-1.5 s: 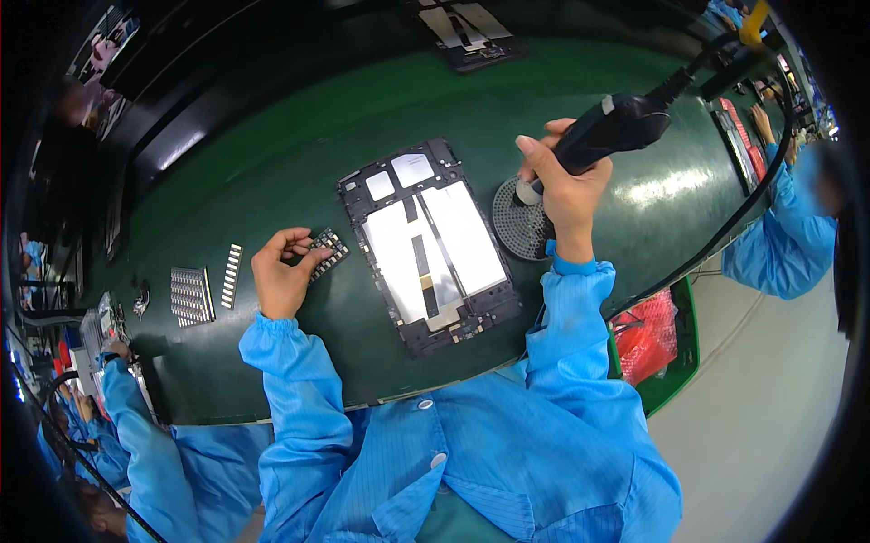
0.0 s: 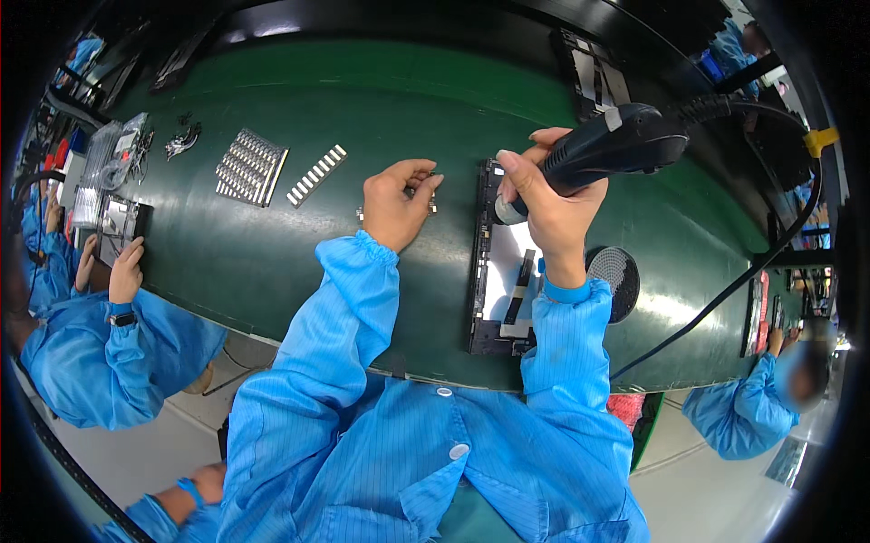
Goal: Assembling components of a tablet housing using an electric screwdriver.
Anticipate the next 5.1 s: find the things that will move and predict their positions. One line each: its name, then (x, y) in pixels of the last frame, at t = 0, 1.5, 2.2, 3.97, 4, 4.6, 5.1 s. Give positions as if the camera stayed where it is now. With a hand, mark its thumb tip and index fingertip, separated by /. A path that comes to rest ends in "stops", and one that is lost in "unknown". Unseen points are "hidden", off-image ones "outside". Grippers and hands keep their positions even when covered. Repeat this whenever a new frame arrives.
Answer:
black electric screwdriver: (591, 152) (695, 258) (653, 256) (603, 243) (605, 240) (675, 246) (678, 243)
open black tablet housing: (517, 261) (517, 261) (465, 131) (361, 22) stops
open black tablet housing: (594, 75) (594, 75) (594, 75) (488, 85) (493, 93) (501, 235) (504, 248)
L-shaped strip of metal clips: (401, 209) (365, 170) stops
left hand: (439, 179)/(434, 172) (425, 183)/(419, 147) (452, 210)/(457, 176) (465, 117)/(487, 94) (464, 140)/(488, 113) (449, 339)/(462, 271) (474, 320)/(483, 280)
right hand: (507, 159)/(533, 140) (718, 259)/(690, 205) (684, 280)/(611, 216) (589, 237)/(554, 236) (589, 240)/(558, 235) (616, 233)/(628, 228) (600, 333)/(707, 307)

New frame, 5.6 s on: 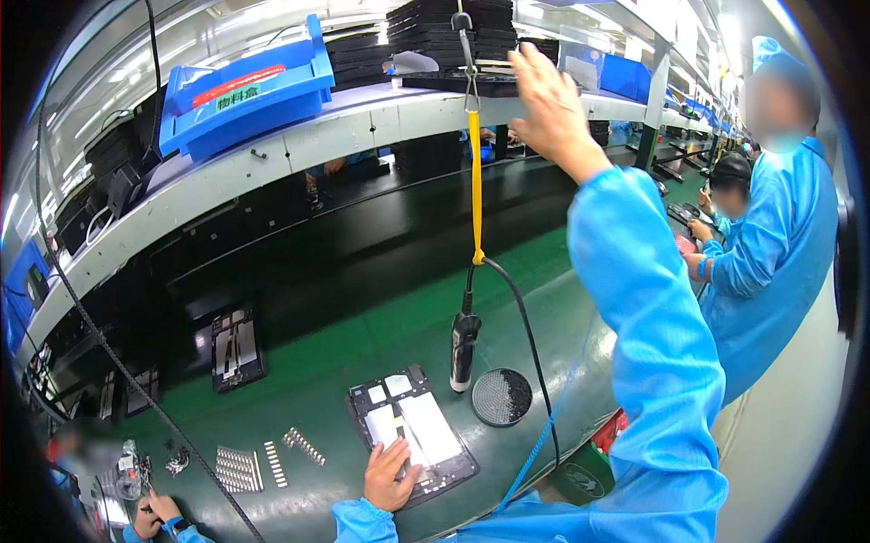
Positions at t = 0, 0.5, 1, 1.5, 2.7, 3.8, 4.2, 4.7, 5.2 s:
black electric screwdriver: (464, 349) (464, 349) (464, 349) (464, 349) (464, 349) (464, 349) (464, 349) (440, 346) (541, 328)
open black tablet housing: (469, 81) (481, 48) (608, 303) (607, 330) (635, 313) (635, 313) (635, 313) (635, 313) hidden
left hand: (418, 468)/(409, 452) (414, 469)/(409, 455) (409, 465)/(406, 451) (404, 464)/(403, 451) (402, 466)/(402, 452) (405, 466)/(404, 454) (403, 463)/(402, 451) (375, 468)/(373, 457) (345, 464)/(338, 453)
right hand: (522, 112)/(512, 57) (535, 70)/(532, 53) (651, 337)/(647, 313) (629, 380)/(621, 352) (608, 398)/(609, 370) (660, 332)/(692, 307) (544, 412)/(550, 392) (425, 368)/(447, 332) (527, 332)/(512, 326)

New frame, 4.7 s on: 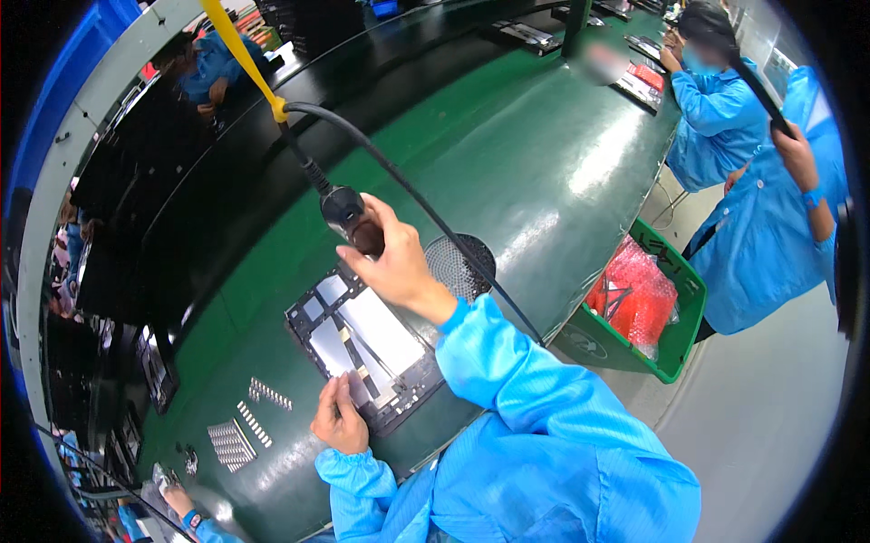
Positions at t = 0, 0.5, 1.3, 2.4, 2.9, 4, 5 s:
black electric screwdriver: (353, 224) (480, 168) (432, 189) (433, 205) (440, 217) (349, 295) (280, 289)
left hand: (342, 388)/(335, 377) (312, 393)/(301, 383) (353, 363)/(348, 355) (368, 377)/(359, 370) (335, 378)/(333, 374) (329, 342)/(326, 340) (332, 338)/(326, 340)
right hand: (343, 258)/(361, 203) (458, 177)/(438, 173) (466, 162)/(401, 194) (386, 234)/(396, 221) (400, 233)/(408, 209) (323, 326)/(321, 295) (267, 324)/(264, 309)

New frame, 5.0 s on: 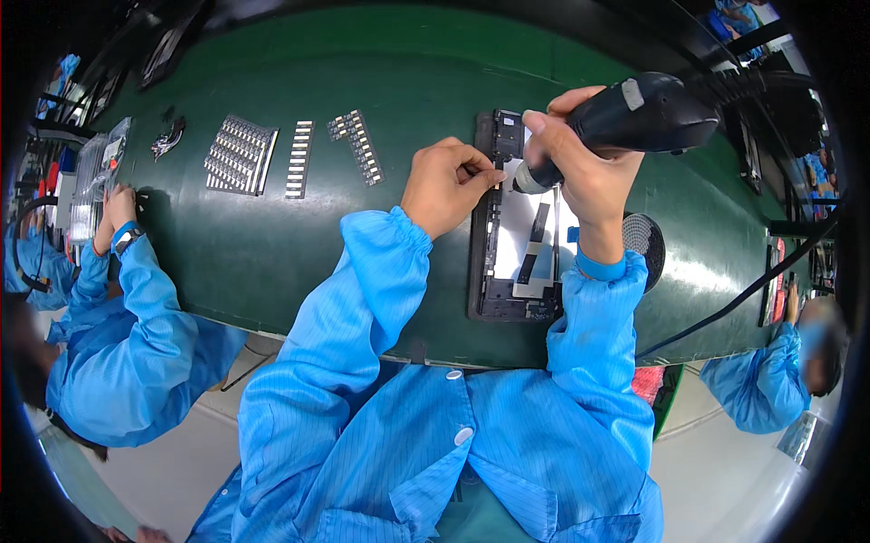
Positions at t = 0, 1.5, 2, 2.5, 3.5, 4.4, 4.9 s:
black electric screwdriver: (614, 128) (591, 145) (599, 142) (754, 264) (726, 235) (623, 104) (597, 102)
left hand: (496, 179)/(487, 173) (498, 179)/(496, 174) (497, 181)/(497, 176) (483, 162)/(464, 147) (473, 154)/(460, 156) (484, 181)/(481, 183) (487, 181)/(485, 181)
right hand: (532, 118)/(553, 104) (511, 135)/(535, 123) (512, 139)/(544, 92) (718, 225)/(735, 221) (689, 203)/(701, 205) (536, 97)/(560, 84) (512, 100)/(535, 85)

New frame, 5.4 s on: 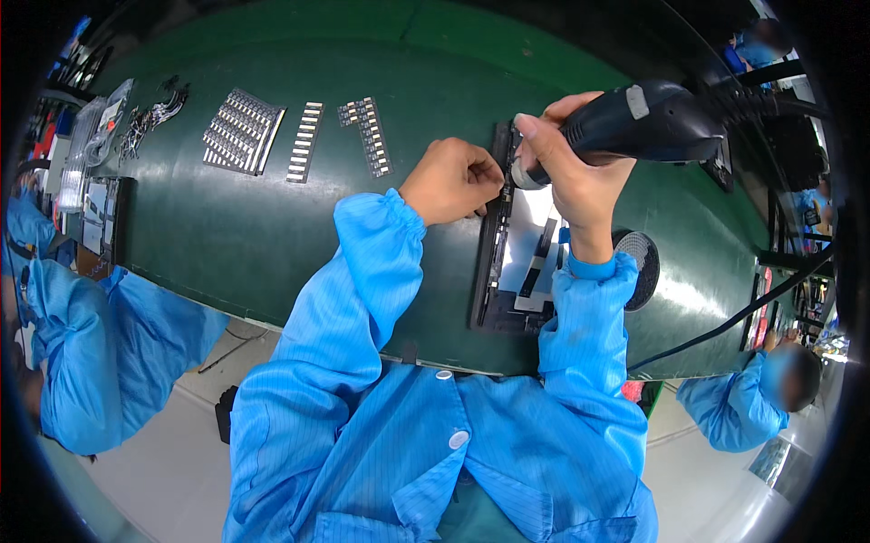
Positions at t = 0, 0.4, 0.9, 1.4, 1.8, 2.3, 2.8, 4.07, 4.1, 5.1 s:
black electric screwdriver: (614, 130) (703, 211) (730, 274) (721, 275) (724, 272) (721, 273) (726, 266) (715, 264) (715, 265) (703, 251)
open black tablet housing: (530, 238) (530, 238) (555, 232) (555, 30) outside stops
L-shaped strip of metal clips: (367, 133) (367, 133) (367, 133) (367, 133) (367, 133) (365, 123) (467, 206) hidden hidden (389, 155)
left hand: (494, 189)/(494, 187) (510, 187)/(494, 183) (507, 341)/(520, 320) (486, 67)/(482, 45) (526, 144)/(506, 94) (404, 178)/(379, 144) (427, 214)/(439, 193) (433, 189)/(430, 178) (418, 174)/(414, 164) (455, 170)/(471, 167)
right hand: (524, 122)/(549, 109) (655, 168)/(680, 161) (722, 241)/(729, 246) (703, 245)/(713, 250) (705, 242)/(715, 244) (702, 245)/(713, 245) (706, 239)/(716, 241) (697, 241)/(709, 245) stops

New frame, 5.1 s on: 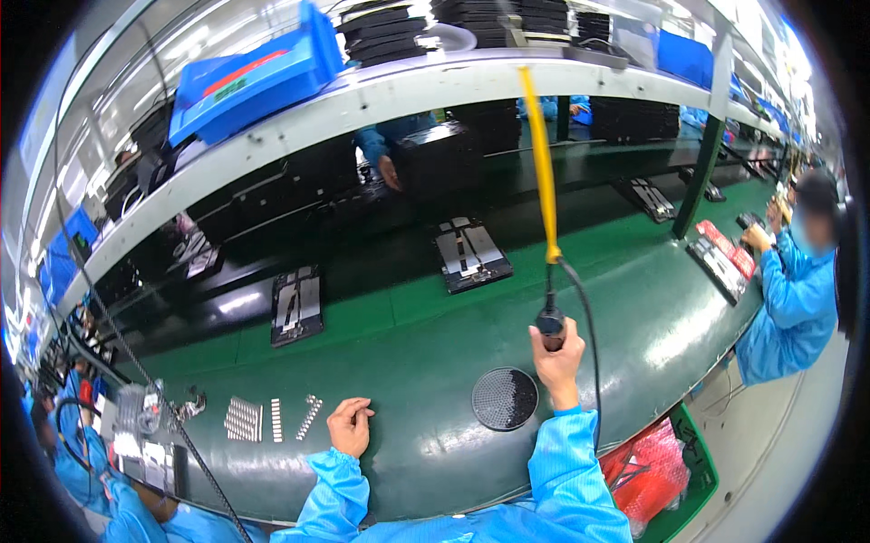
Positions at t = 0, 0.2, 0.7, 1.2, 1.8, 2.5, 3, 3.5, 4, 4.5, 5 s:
black electric screwdriver: (551, 330) (578, 326) (575, 329) (562, 328) (525, 333) (550, 320) (563, 337) (537, 333) (532, 334) (514, 342) (404, 353)
open black tablet housing: (470, 254) (470, 254) (470, 254) (470, 254) (456, 257) (434, 362) (419, 413) stops
left hand: (359, 409)/(368, 403) (369, 412)/(376, 404) (380, 423)/(377, 407) (388, 410)/(389, 378) (411, 298)/(413, 254) (390, 425)/(400, 396) (416, 496)/(414, 470) (410, 428)/(398, 400) (378, 420)/(378, 413) (380, 414)/(382, 410) (385, 400)/(381, 397)
right hand: (536, 330)/(550, 321) (551, 323)/(567, 330) (550, 324)/(567, 331) (540, 328)/(556, 319) (523, 339)/(539, 320) (532, 326)/(552, 317) (514, 341)/(531, 331) (494, 343)/(508, 332) (488, 343)/(503, 333) (478, 343)/(493, 322) (369, 372)/(376, 349)

